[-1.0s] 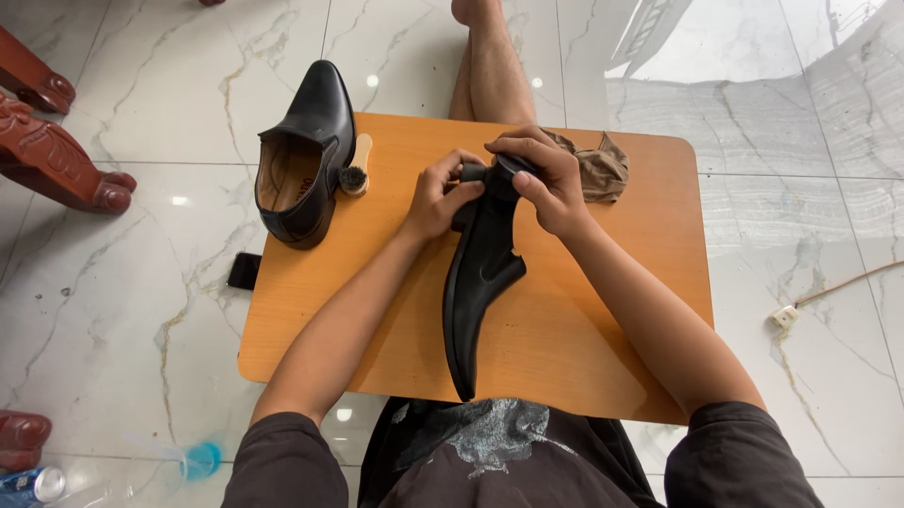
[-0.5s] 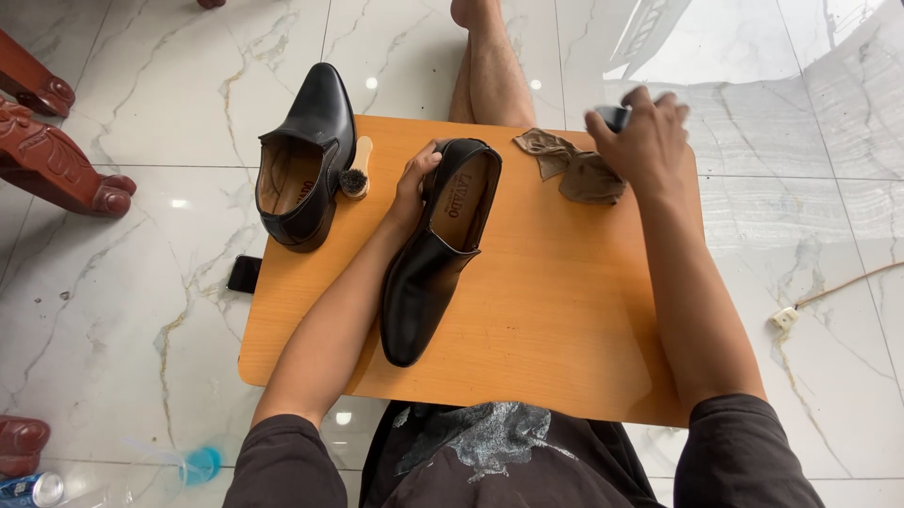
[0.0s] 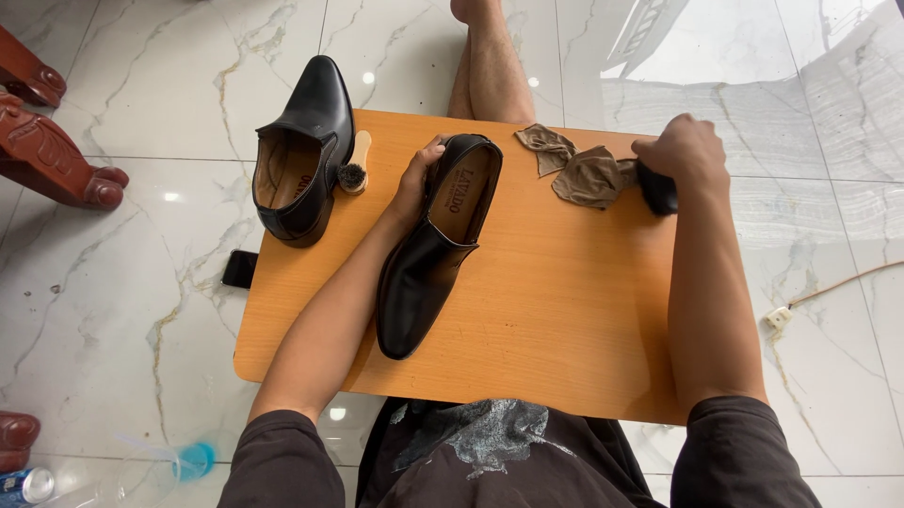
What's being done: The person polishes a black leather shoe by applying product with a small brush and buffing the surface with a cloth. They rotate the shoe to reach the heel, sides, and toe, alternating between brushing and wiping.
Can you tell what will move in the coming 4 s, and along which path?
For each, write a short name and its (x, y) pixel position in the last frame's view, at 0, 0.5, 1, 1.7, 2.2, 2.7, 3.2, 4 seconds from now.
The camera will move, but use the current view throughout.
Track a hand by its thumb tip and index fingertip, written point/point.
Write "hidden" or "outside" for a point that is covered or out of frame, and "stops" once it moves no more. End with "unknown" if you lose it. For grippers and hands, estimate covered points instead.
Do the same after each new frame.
black leather shoe: (436, 246) (441, 245) (447, 263) (453, 267) (454, 272) (478, 258) (476, 252) (483, 245)
black oval polish sponge: (655, 186) (602, 179) stops
brown cloth: (583, 171) (544, 147) (513, 184) (554, 180) (532, 159) (488, 151) (521, 148) (578, 144)
left hand: (437, 146)/(466, 143) (445, 143)/(473, 144) (461, 159)/(493, 159) (480, 166)/(510, 169) (477, 159)/(496, 155) (481, 164)/(493, 148) (478, 159)/(473, 132) (484, 161)/(485, 148)
right hand: (632, 147)/(666, 150) (558, 166)/(567, 152) (506, 151)/(506, 151) (544, 118)/(560, 151) (459, 210)/(484, 204) (490, 163)/(486, 146) (492, 157)/(483, 143) (620, 52)/(604, 101)

